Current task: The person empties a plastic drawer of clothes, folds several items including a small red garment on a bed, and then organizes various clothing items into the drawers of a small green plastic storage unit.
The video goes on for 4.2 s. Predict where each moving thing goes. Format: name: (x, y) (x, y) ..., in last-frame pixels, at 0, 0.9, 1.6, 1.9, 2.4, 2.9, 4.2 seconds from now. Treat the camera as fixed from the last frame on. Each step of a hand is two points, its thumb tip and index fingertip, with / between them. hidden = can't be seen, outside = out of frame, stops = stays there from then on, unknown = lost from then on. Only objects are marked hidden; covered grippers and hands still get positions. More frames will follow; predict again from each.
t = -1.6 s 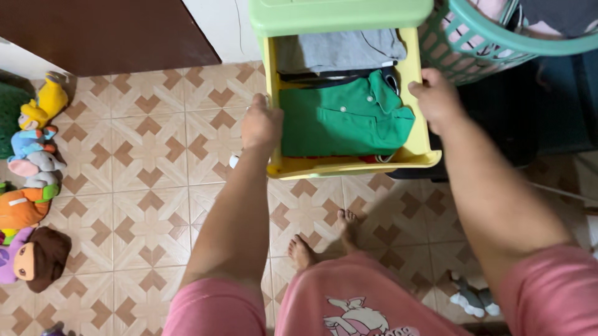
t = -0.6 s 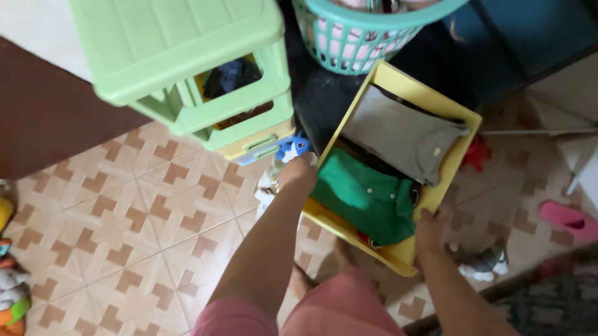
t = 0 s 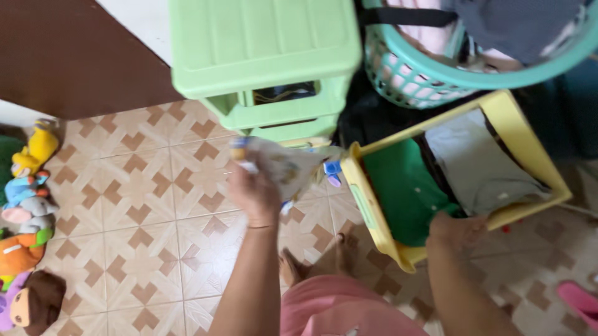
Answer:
yellow plastic drawer with folded clothes: (453, 179) (350, 186) stops
white cloth with yellow cartoon print: (285, 170) (253, 156) (224, 64) (261, 79) (261, 133) (336, 124) (269, 135)
left hand: (257, 151)/(253, 149) (224, 152)/(240, 154) (234, 123)/(238, 117) (202, 100)/(210, 98) (199, 118)/(215, 114) (236, 105)/(211, 90) (219, 116)/(213, 96)
right hand: (447, 215)/(481, 216) (260, 131)/(248, 129) (214, 28)/(217, 22) (242, 49)/(239, 45) (270, 138)/(263, 128) (327, 67)/(331, 62) (259, 137)/(259, 134)

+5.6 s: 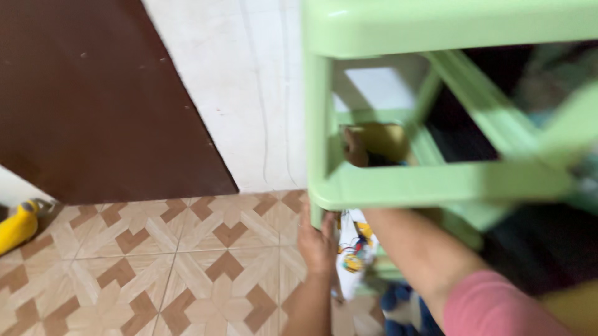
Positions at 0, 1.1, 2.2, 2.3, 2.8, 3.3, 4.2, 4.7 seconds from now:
white cloth with yellow cartoon print: (354, 250) outside (358, 262) (352, 257) (362, 253) (355, 307) (351, 269) (358, 271)
left hand: (332, 215)/(314, 197) (283, 271)/(273, 269) (336, 213)/(321, 205) (332, 214)/(320, 205) (335, 223)/(301, 201) (241, 269)/(254, 254) (327, 223)/(313, 210) (323, 226)/(311, 213)
right hand: (335, 146)/(335, 137) outside (324, 131)/(333, 123) (318, 126)/(329, 115) (317, 183)/(322, 158) (322, 322)/(306, 272) (336, 217)/(337, 197) (335, 218)/(333, 206)

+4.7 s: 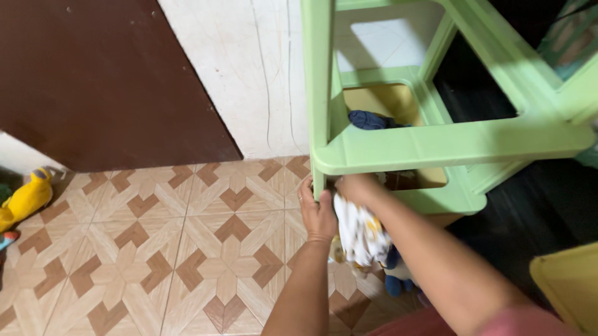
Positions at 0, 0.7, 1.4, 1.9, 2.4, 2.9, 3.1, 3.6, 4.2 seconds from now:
white cloth with yellow cartoon print: (360, 233) (438, 200) (433, 203) (439, 257) (374, 276) (376, 183) (404, 90) (382, 81) (428, 116)
right hand: (338, 182)/(336, 170) (445, 84)/(442, 79) (413, 120)/(416, 116) (463, 221)/(460, 217) (379, 269)/(366, 253) (480, 128)/(445, 117) (447, 63)/(416, 60) (358, 85)/(366, 68) (416, 129)/(423, 127)

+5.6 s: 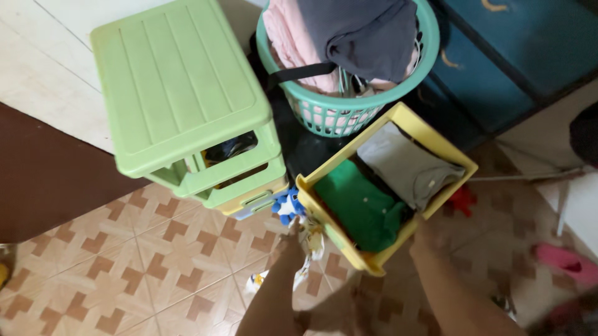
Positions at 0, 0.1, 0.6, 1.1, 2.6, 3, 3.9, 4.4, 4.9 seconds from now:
yellow plastic drawer with folded clothes: (388, 189) (385, 190) (371, 215) (263, 269) (227, 184) (231, 165) (223, 161) stops
white cloth with yellow cartoon print: (301, 254) (296, 245) (310, 266) outside (237, 246) (246, 230) (287, 204) (325, 188) hidden
left hand: (306, 246)/(295, 225) (316, 227)/(310, 226) (325, 258)/(321, 261) outside (244, 236)/(241, 224) (222, 209)/(207, 199) (282, 190)/(273, 174) (264, 250)/(265, 248) outside
right hand: (402, 217)/(412, 214) (404, 222)/(408, 220) (395, 255)/(395, 257) (329, 277)/(322, 264) (261, 194)/(253, 193) (248, 183)/(242, 186) (292, 196)/(281, 183) (310, 199)/(303, 181) outside

